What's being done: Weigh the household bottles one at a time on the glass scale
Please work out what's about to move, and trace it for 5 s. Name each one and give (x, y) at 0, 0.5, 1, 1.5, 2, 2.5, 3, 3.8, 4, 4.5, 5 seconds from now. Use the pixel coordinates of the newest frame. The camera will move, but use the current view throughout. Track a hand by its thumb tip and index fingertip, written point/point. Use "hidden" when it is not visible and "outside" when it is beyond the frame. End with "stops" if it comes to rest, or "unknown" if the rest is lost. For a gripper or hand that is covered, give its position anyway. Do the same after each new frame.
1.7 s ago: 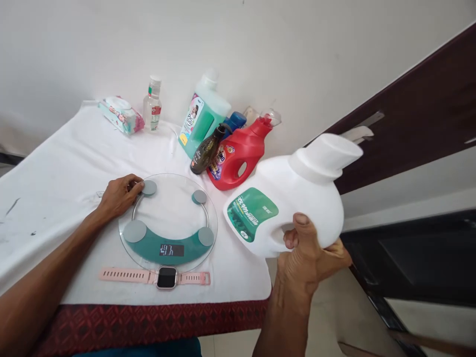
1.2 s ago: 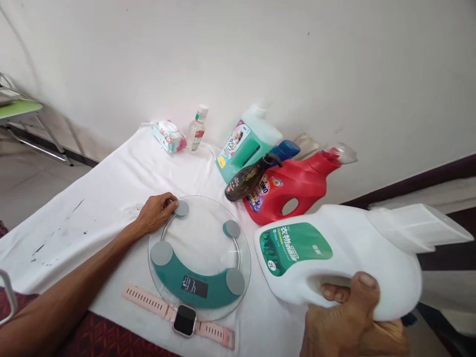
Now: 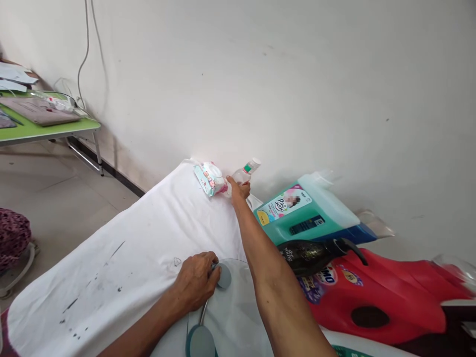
small clear bottle with white cap: (241, 176) (298, 218) (303, 329) (299, 320) (299, 320) (299, 320) (299, 320) (301, 323) (306, 326) (340, 294) (336, 298)
left hand: (218, 267)/(218, 269) (216, 267)/(216, 266) (218, 269)/(217, 270) (222, 271)/(218, 272) (225, 273)/(219, 272) (225, 272)/(219, 273) (226, 273)/(220, 273) (225, 272)/(218, 268) (225, 271)/(217, 268) (223, 268)/(217, 268) (218, 266)/(216, 267)
right hand: (227, 177)/(238, 181) (266, 220)/(276, 217) (265, 334)/(278, 316) outside outside outside outside (279, 330)/(305, 301) (292, 329)/(310, 306) (315, 276)/(346, 287) (333, 293)/(397, 309)

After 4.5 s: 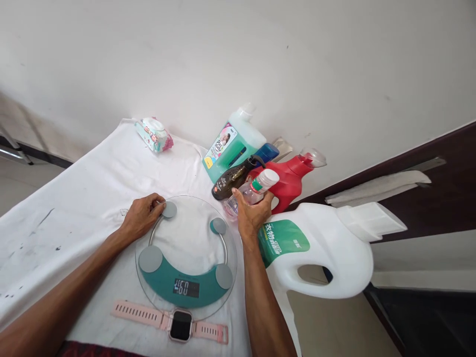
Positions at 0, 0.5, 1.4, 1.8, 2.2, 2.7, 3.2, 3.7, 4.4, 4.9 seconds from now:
pack of wet wipes: (154, 135) (154, 135) (153, 137) (165, 145) (207, 213) (198, 231) (198, 231) (198, 231) (198, 231) (189, 222)
right hand: (233, 187)/(254, 189) (239, 191)/(273, 187) (145, 145)/(160, 134) (159, 145)/(171, 146) (198, 223)/(215, 207) (244, 247)/(239, 231) (256, 244)/(250, 237) (248, 240)/(237, 237) (246, 239)/(236, 239) (185, 238)/(204, 208)

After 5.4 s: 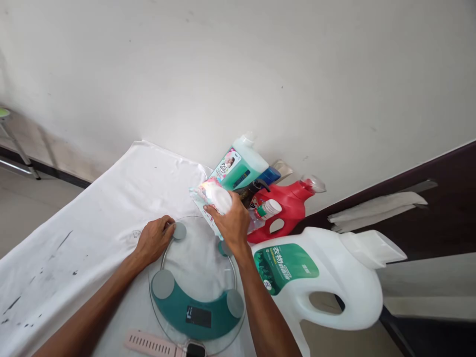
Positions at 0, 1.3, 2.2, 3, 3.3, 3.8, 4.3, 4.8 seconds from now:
small clear bottle with white cap: (260, 214) (253, 223) (212, 233) (219, 229) (219, 229) (219, 229) (219, 229) (209, 223)
pack of wet wipes: (213, 201) (203, 193) stops
right hand: (207, 206)/(224, 194) (267, 204)/(282, 204) (234, 234)/(248, 213) (235, 257)/(239, 248) (231, 257)/(237, 248) (230, 258)/(237, 249) (228, 260)/(238, 241) (190, 233)/(209, 213)

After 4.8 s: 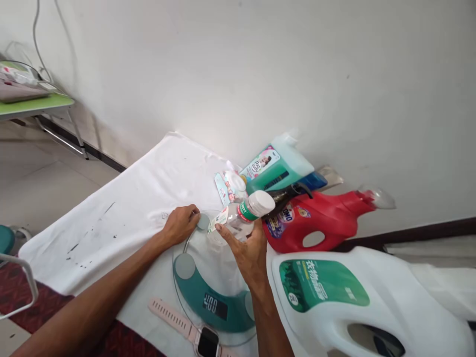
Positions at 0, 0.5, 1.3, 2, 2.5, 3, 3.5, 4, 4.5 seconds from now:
small clear bottle with white cap: (238, 217) (226, 157) (191, 135) stops
dark olive pump bottle: (283, 198) (283, 198) (283, 198) (272, 201) (298, 205) (257, 238) (253, 237) stops
right hand: (218, 223)/(238, 208) (209, 158)/(227, 156) (182, 132)/(199, 131) (271, 190)/(296, 196) (287, 192)/(306, 193) (248, 233)/(256, 225) (281, 270)/(274, 255) (274, 267)/(267, 253) (272, 266)/(262, 254)

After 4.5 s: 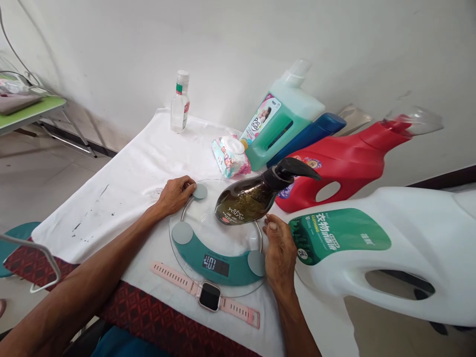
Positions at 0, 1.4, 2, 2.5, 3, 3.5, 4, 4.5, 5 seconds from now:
pack of wet wipes: (231, 156) (231, 156) (231, 156) (228, 156) (243, 201) (239, 218) stops
dark olive pump bottle: (251, 198) (207, 132) (197, 117) (200, 113) stops
right hand: (273, 223)/(266, 215) (199, 110)/(215, 107) (190, 102)/(208, 97) (218, 157)/(234, 149) (234, 199)/(256, 189) (294, 237)/(289, 222) (285, 244)/(280, 227) (279, 242)/(278, 227) (277, 241)/(277, 228)

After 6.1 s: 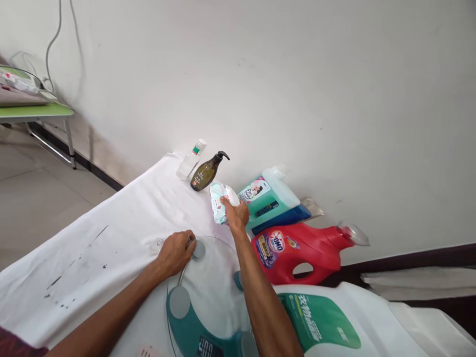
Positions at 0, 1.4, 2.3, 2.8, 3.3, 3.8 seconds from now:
mint green detergent jug: (266, 199) hidden (304, 279) (310, 282) stops
left hand: (193, 241)/(195, 245) (194, 243)/(197, 244) (198, 242)/(196, 245) (201, 243)/(197, 246) stops

